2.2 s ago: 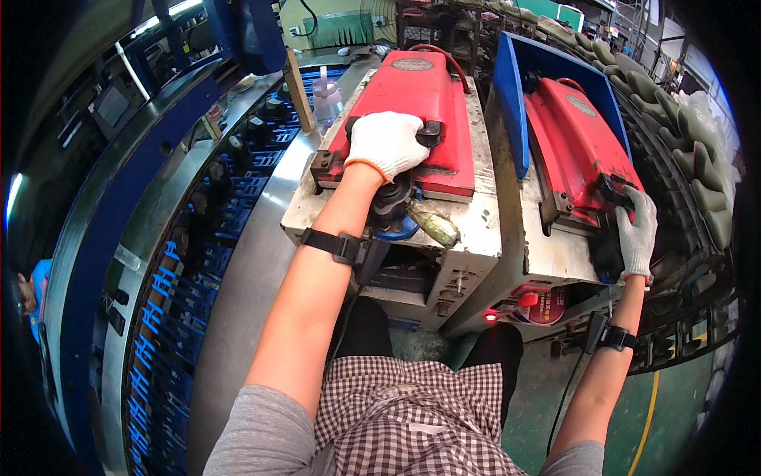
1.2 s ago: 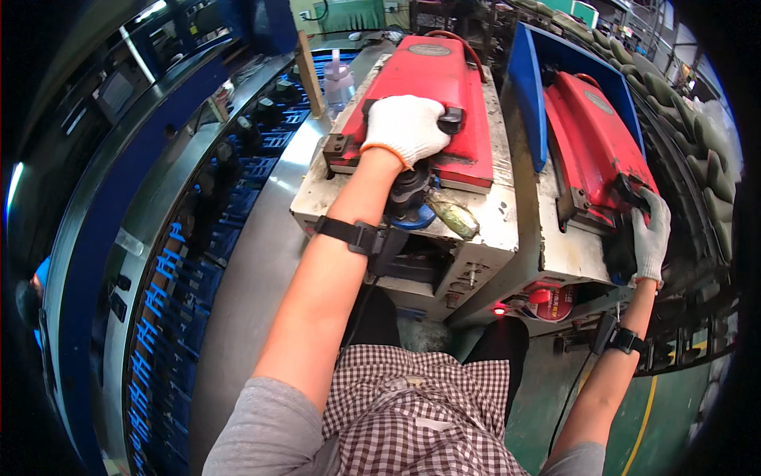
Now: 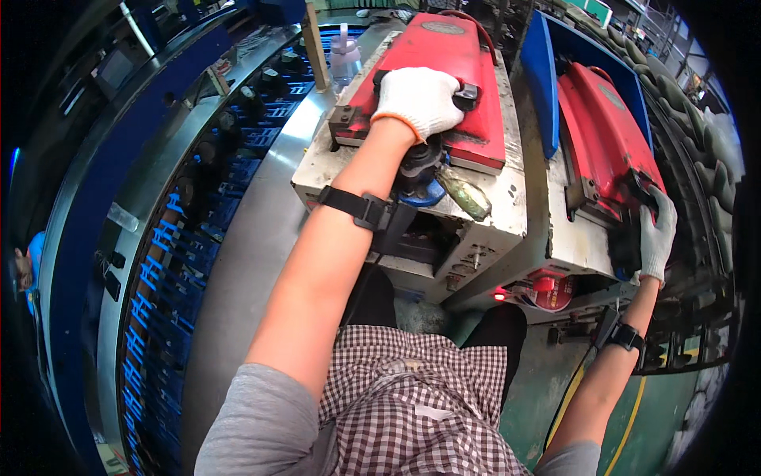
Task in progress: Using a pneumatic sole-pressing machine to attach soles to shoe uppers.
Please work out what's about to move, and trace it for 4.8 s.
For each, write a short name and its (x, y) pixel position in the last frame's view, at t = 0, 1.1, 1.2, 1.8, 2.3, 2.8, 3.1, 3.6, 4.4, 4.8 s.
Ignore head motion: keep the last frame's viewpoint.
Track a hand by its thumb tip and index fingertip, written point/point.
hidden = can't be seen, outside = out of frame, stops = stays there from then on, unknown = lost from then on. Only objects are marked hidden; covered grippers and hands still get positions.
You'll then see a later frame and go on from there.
red press lid with black handle: (433, 79) (442, 79) (438, 83) (440, 79) (452, 22) outside stops
locking lever with tape-wrapped handle: (466, 195) (466, 201) (437, 215) (367, 191) stops
black shoe on green last: hidden hidden hidden hidden hidden hidden (415, 85) (202, 194) (171, 222) (171, 222)
left hand: (454, 106)/(445, 98) (470, 124)/(448, 107) (469, 123)/(448, 107) (467, 115)/(455, 106) outside (435, 34)/outside (318, 101)/(344, 96) (200, 201)/(206, 188) (141, 274)/(127, 300) (134, 303)/(138, 304)
right hand: (647, 208)/(654, 188) (448, 177)/(428, 166) (429, 186)/(416, 179) (361, 194)/(381, 154) (448, 131)/(441, 118) (421, 101)/(422, 73) (455, 69)/(443, 60) (371, 154)/(385, 74) (531, 137)/(525, 121) (522, 151)/(516, 132)

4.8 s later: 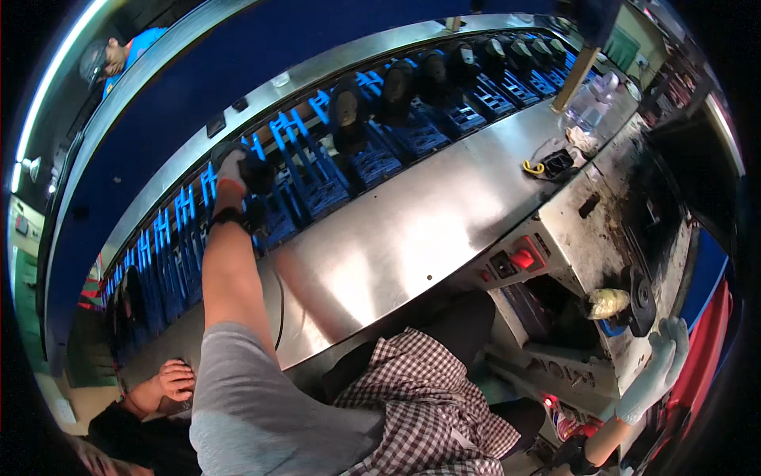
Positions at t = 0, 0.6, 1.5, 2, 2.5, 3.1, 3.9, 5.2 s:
red press lid with black handle: (702, 161) (702, 161) (702, 161) (705, 172) (647, 194) (657, 201) (662, 213) (662, 213)
locking lever with tape-wrapped handle: (608, 302) (608, 302) (608, 302) (608, 302) (602, 302) (637, 352) stops
locking lever with tape-wrapped handle: outside outside outside outside outside outside (624, 466) (628, 473)
black shoe on green last: (247, 170) (392, 156) (669, 211) (686, 241) hidden hidden hidden hidden
left hand: (238, 151)/(241, 153) (340, 173)/(391, 146) unknown
right hand: (672, 344)/(679, 323) (626, 301)/(637, 244) (644, 195)/(664, 196) (637, 332)/(631, 317) (599, 308)/(580, 274) (640, 400)/(636, 361) (623, 463)/(636, 460) unknown

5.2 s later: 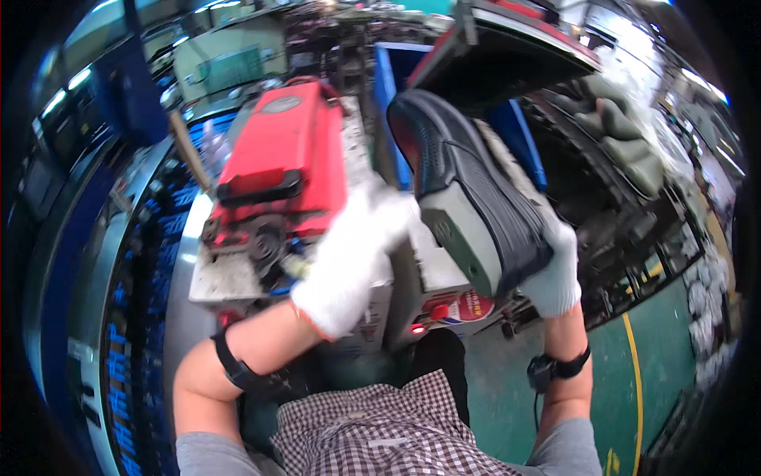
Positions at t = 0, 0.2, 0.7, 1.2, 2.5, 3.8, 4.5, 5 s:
black shoe on green last: (470, 196) (314, 235) (141, 362) (125, 342) (125, 348) (125, 348) hidden hidden
black shoe on green last: hidden hidden hidden hidden hidden (119, 426) (153, 354) (473, 183)
left hand: (416, 196)/(406, 168) (309, 321)/(328, 261) (138, 357)/(141, 355) (128, 344)/(119, 356) (193, 342)/(174, 335) (118, 409)/(126, 420) (156, 423)/(162, 365) (398, 239)/(370, 155)
right hand: (544, 218)/(502, 192) (420, 323)/(375, 249) (436, 231)/(435, 213) (431, 236)/(428, 222) (415, 240)/(413, 224) (433, 228)/(433, 214) (327, 340)/(309, 309) (522, 208)/(500, 168)

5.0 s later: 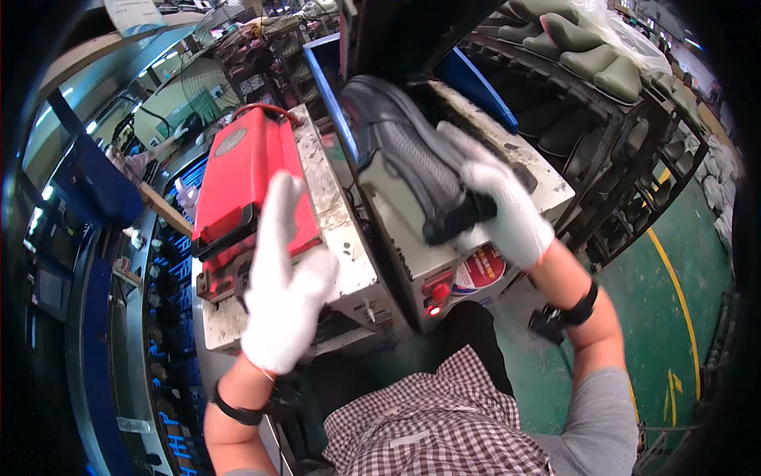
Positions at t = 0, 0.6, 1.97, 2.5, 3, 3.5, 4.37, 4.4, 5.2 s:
red press lid with black handle: (410, 30) (408, 26) (424, 107) (419, 99) (426, 103) stops
locking lever with tape-wrapped handle: (512, 231) (512, 231) (532, 214) hidden hidden hidden hidden hidden hidden
black shoe on green last: (410, 161) (437, 131) hidden hidden hidden hidden hidden hidden hidden
left hand: (334, 254)/(288, 179) outside (485, 141)/(470, 137) (487, 142)/(478, 132) (265, 207)/(257, 191) (277, 222)/(252, 221) (268, 228)/(252, 224) stops
right hand: (468, 169)/(440, 132) (430, 150)/(424, 116) (529, 228)/(523, 213) (505, 149)/(508, 146) (515, 150)/(520, 146) (519, 148)/(526, 147) (517, 148)/(526, 146) (518, 148)/(526, 146) (519, 146)/(530, 137)

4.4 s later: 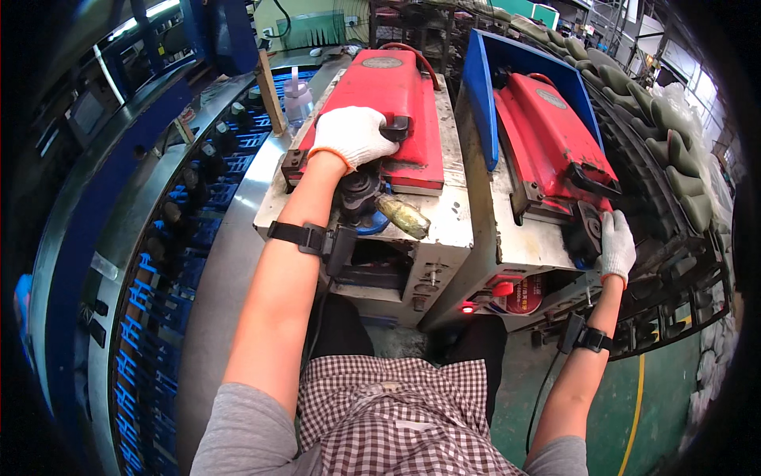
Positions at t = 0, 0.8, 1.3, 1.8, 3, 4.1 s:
right hand: (607, 213)/(610, 216) (607, 213)/(615, 211) (608, 213)/(615, 212) (608, 213)/(617, 212) (566, 215)/(570, 203) (337, 265)/(312, 244)

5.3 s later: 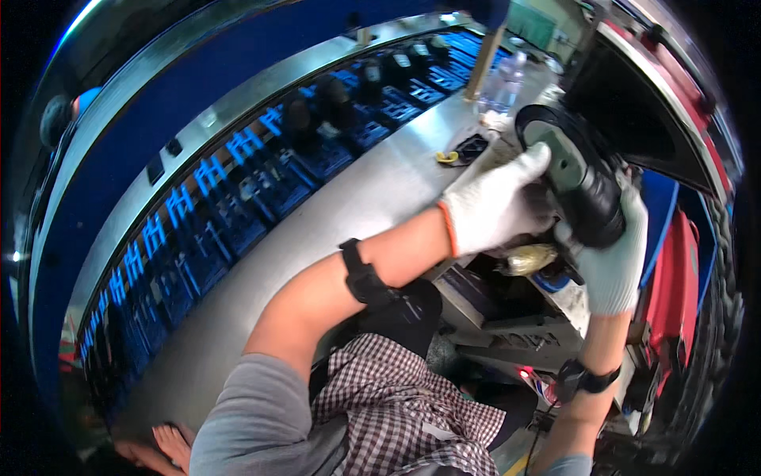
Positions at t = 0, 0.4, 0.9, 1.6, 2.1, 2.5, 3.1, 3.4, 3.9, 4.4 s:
black shoe on green last: (577, 173) (326, 162) (261, 143) (270, 147) (270, 147) (270, 147) (270, 147) (270, 147) hidden hidden
black shoe on green last: hidden hidden hidden hidden hidden (189, 211) (185, 205) (186, 213) (305, 191) (618, 193)
left hand: (528, 144)/(562, 158) (321, 153)/(331, 149) (260, 148)/(240, 143) (334, 192)/(319, 165) (340, 212)/(322, 181) (329, 207)/(306, 178) (189, 184)/(168, 219) (176, 202)/(179, 201) (260, 219)/(309, 176) (572, 135)/(546, 87)
right hand: (626, 186)/(593, 164) (625, 271)/(618, 235) (580, 298)/(589, 284) (578, 295)/(586, 281) (574, 295)/(584, 281) (576, 294)/(584, 281) (585, 297)/(593, 288) (586, 295)/(594, 290) (563, 290)/(572, 248) (632, 175)/(604, 152)

